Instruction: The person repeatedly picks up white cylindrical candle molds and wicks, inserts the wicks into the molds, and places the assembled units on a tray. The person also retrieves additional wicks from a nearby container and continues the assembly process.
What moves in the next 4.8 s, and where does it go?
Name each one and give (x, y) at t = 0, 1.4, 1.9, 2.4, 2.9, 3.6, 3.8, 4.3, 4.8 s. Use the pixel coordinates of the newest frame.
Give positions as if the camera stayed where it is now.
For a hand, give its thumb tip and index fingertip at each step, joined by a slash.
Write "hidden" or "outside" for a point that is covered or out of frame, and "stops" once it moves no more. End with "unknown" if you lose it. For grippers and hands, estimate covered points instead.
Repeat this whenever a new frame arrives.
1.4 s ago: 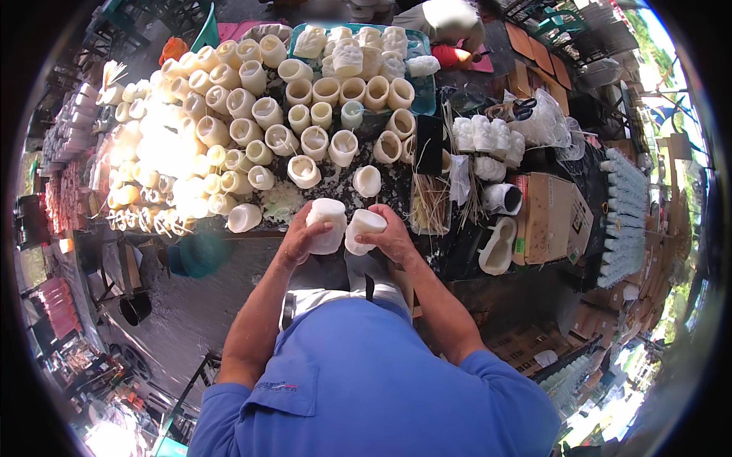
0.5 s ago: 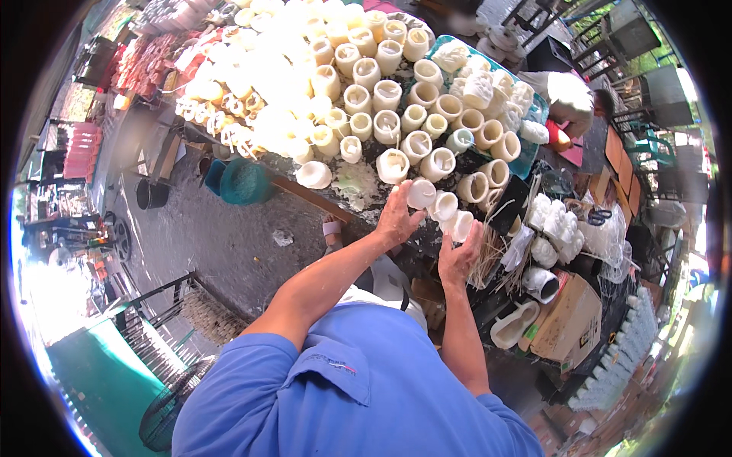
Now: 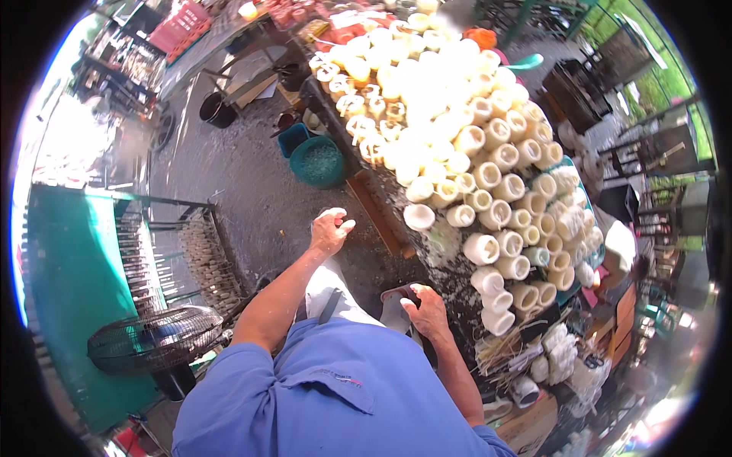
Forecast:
white cylindrical candle mold: hidden (326, 125) (297, 134) (298, 129) (272, 144) (273, 149) (277, 145) (273, 147) (242, 163)
white cylindrical candle mold: hidden hidden hidden (316, 122) (284, 138) (285, 143) (288, 138) (286, 139) (258, 156)
white cylindrical candle mold: hidden hidden hidden hidden hidden (340, 126) (332, 122) (294, 113) (307, 143)
left hand: (353, 224)/(344, 213) (294, 144)/(295, 148) (299, 128)/(302, 130) (297, 131)/(302, 126) (263, 135)/(282, 139) (262, 146)/(280, 144) (266, 140)/(285, 141) (260, 142)/(278, 142) (229, 153)/(248, 155)
right hand: (404, 301)/(412, 287) (323, 125)/(335, 123) (328, 121)/(343, 115) (312, 127)/(322, 115) (340, 121)/(343, 115) (337, 132)/(349, 127) (334, 125)/(346, 123) (297, 126)/(302, 113) (305, 161)/(318, 148)

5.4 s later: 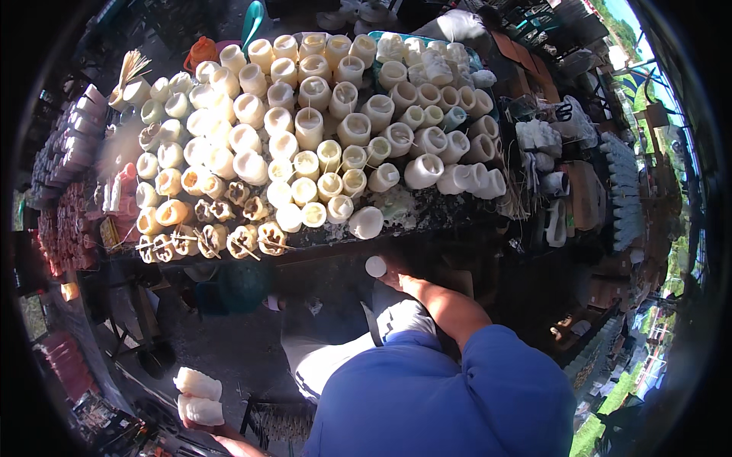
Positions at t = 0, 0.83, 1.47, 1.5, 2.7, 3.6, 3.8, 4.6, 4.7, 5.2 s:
white cylindrical candle mold: (200, 410) (360, 319) (428, 304) (432, 302) (434, 291) (334, 239) stops
white cylindrical candle mold: (198, 384) (346, 283) (406, 272) (410, 270) (419, 258) (447, 254) (461, 242) (461, 222) (473, 215) (452, 211)
white cylindrical candle mold: (376, 267) (479, 239) (449, 217) (446, 216) (435, 198) stops
left hand: (182, 406)/(183, 380) (326, 326)/(326, 288) (392, 309)/(393, 280) (398, 307)/(397, 280) (432, 310)/(430, 275) (333, 248)/(314, 229) (331, 251)/(300, 239) (464, 227)/(437, 215) (460, 221)/(438, 214) (450, 214)/(441, 209)
right hand: (376, 276)/(376, 252) (466, 247)/(485, 228) (451, 227)/(453, 205) (450, 225)/(449, 204) (431, 276)/(399, 242) (453, 269)/(453, 236) (461, 255)/(469, 224) (470, 224)/(472, 208) (468, 225)/(480, 204) (460, 212)/(457, 207)

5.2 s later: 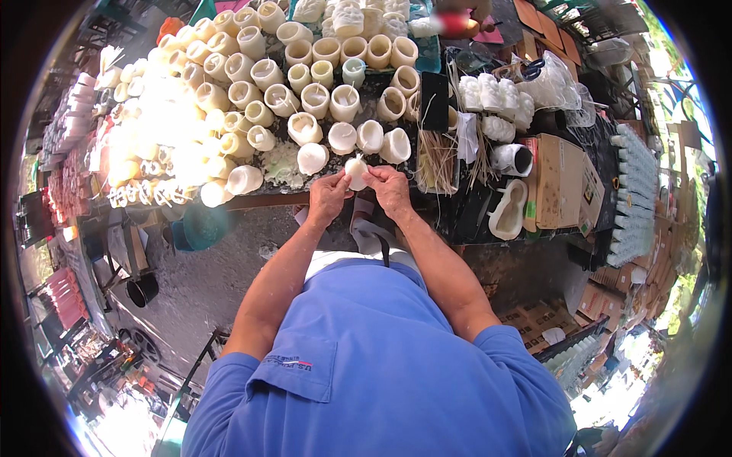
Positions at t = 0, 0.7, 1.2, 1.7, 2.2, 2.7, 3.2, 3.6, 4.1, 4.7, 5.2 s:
white cylindrical candle mold: (356, 174) (355, 174) (355, 169) (359, 170) (359, 178) (359, 177) (360, 180) (359, 184) (359, 188) (352, 187) (335, 177)
white sculpted candle: hidden hidden hidden hidden hidden hidden hidden hidden hidden (361, 208) (348, 201)
left hand: (348, 176)/(347, 170) (362, 182)/(343, 168) (353, 184)/(341, 165) (354, 185)/(345, 169) (334, 179)/(336, 180) (335, 175)/(339, 165) (345, 182)/(346, 174) (336, 176)/(342, 180) (333, 179)/(338, 189) (329, 173)/(341, 187) (320, 145)/(319, 165)
right hand: (364, 176)/(365, 169) (368, 176)/(369, 170) (365, 167)/(367, 162) (372, 169)/(375, 171) (375, 178)/(376, 181) (377, 177)/(377, 175) (374, 183)/(368, 168) (373, 175)/(368, 173) (374, 180)/(374, 184) (370, 191)/(358, 178) (356, 169)/(343, 171)

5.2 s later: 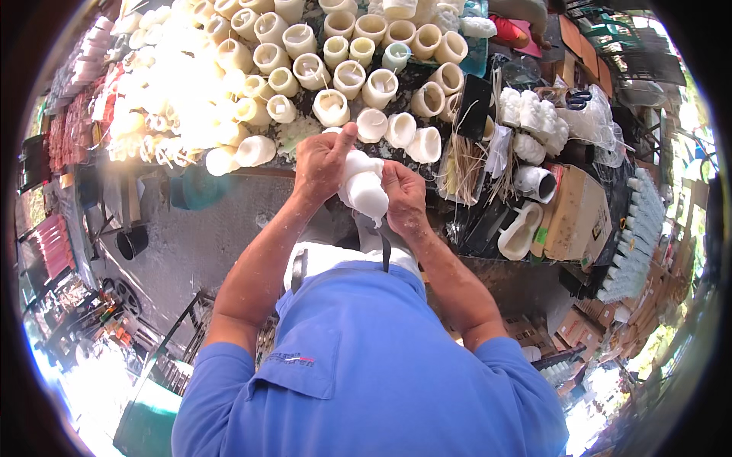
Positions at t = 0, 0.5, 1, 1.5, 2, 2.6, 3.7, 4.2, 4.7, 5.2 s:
white cylindrical candle mold: (358, 168) (353, 143) (352, 134) (341, 142) (347, 137) (335, 134) (248, 160) (268, 183) (294, 187) (316, 196)
white sculpted candle: (367, 197) (351, 185) (345, 175) (331, 183) (345, 184) (363, 174) (389, 190) (355, 196) (541, 148) (546, 149)
left hand: (349, 131)/(342, 150) (322, 155)/(336, 136) (317, 126)/(336, 130) (308, 127)/(323, 136) (318, 150)/(328, 136) (303, 127)/(314, 129) (221, 131)/(240, 134) (242, 153)/(258, 152) (264, 163)/(281, 158) (287, 168)/(303, 167)
right hand: (382, 164)/(368, 162) (381, 161)/(369, 138) (392, 140)/(375, 141) (375, 156)/(360, 145) (380, 148)/(367, 132) (376, 145)/(361, 128) (372, 208)/(372, 180) (357, 215)/(362, 176) (541, 162)/(545, 138) (521, 159)/(530, 141)

